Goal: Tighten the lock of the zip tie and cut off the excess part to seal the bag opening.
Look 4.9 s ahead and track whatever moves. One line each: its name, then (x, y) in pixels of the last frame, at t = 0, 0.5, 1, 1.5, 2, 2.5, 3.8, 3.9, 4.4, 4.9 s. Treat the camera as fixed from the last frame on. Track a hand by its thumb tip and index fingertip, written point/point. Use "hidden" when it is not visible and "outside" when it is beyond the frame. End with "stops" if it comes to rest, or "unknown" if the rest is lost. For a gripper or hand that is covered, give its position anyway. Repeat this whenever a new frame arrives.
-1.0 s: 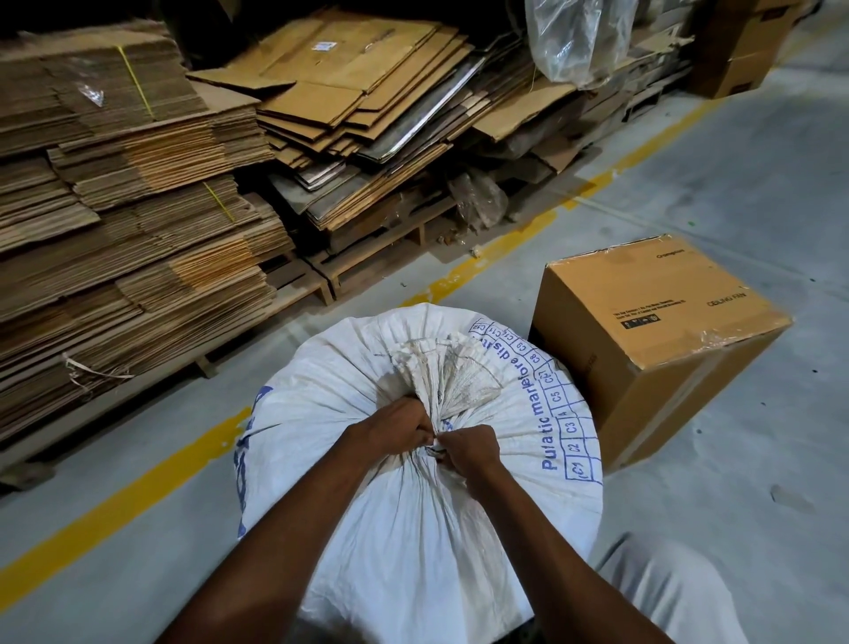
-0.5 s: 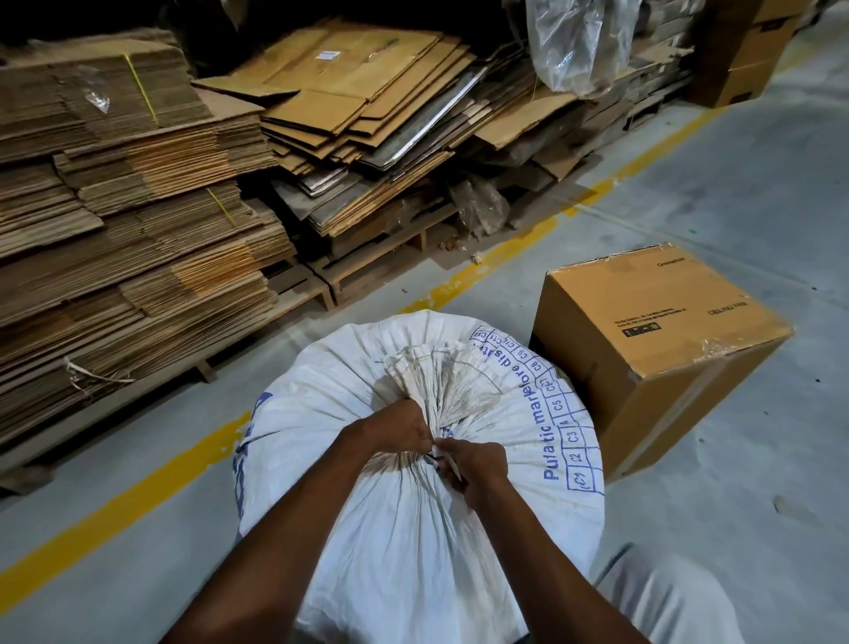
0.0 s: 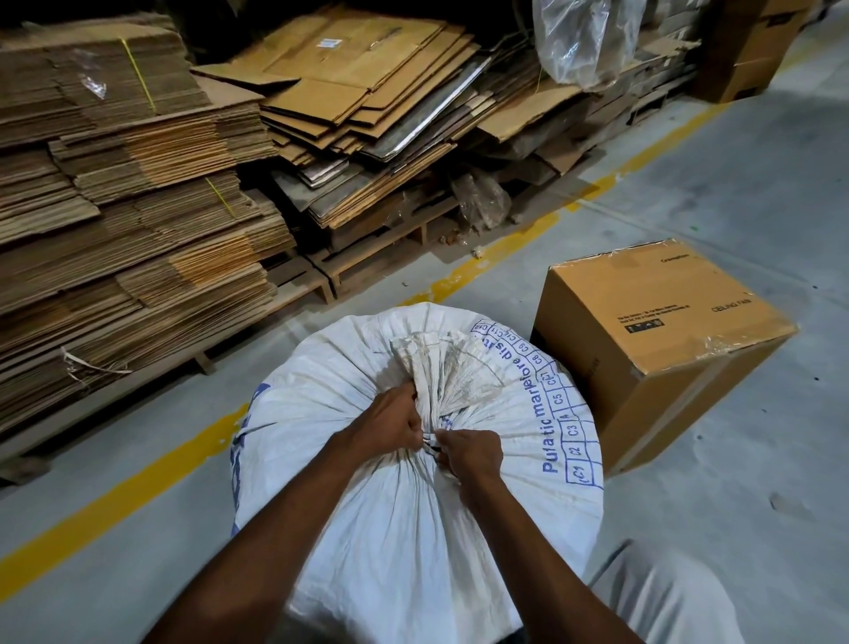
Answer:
white woven sack with blue print: (419, 465) (418, 455) (418, 455) (418, 455) (418, 455) (418, 455) (412, 446) (410, 443) (399, 440) (370, 361)
white zip tie: (430, 442) (438, 444) (438, 440) (438, 435) (420, 418) (423, 423) (419, 410) (419, 410) hidden hidden
left hand: (409, 439)/(407, 438) (427, 439)/(425, 447) (428, 426)/(406, 437) (426, 422)/(414, 426) (402, 400)/(400, 403) (400, 416)/(414, 409) (400, 378)/(403, 389) (405, 371)/(411, 379) (391, 383)/(372, 360) (344, 292)/(358, 321)
right hand: (432, 436)/(433, 449) (445, 444)/(444, 447) (446, 436)/(454, 440) (438, 439)/(445, 445) (437, 422)/(445, 430) (440, 431)/(439, 437) (430, 411)/(437, 393) (425, 405)/(433, 368) (421, 368)/(433, 394) (400, 276)/(403, 318)

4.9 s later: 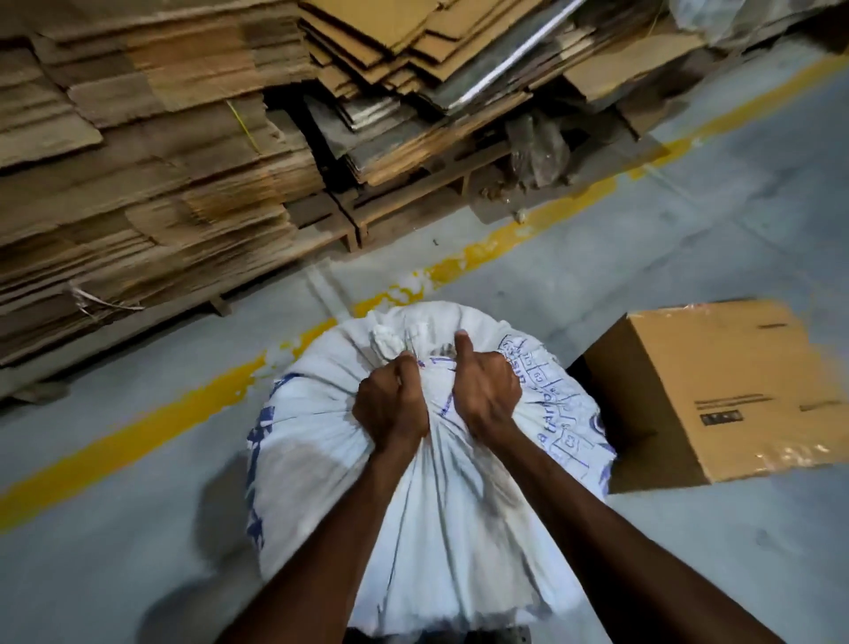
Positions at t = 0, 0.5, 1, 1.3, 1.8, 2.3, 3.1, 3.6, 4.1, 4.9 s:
white woven sack with blue print: (431, 462) (193, 374) hidden hidden hidden hidden hidden hidden outside outside
left hand: (403, 350)/(410, 370) outside/(169, 27) unknown
right hand: (466, 329)/(458, 368) outside/(351, 33) unknown

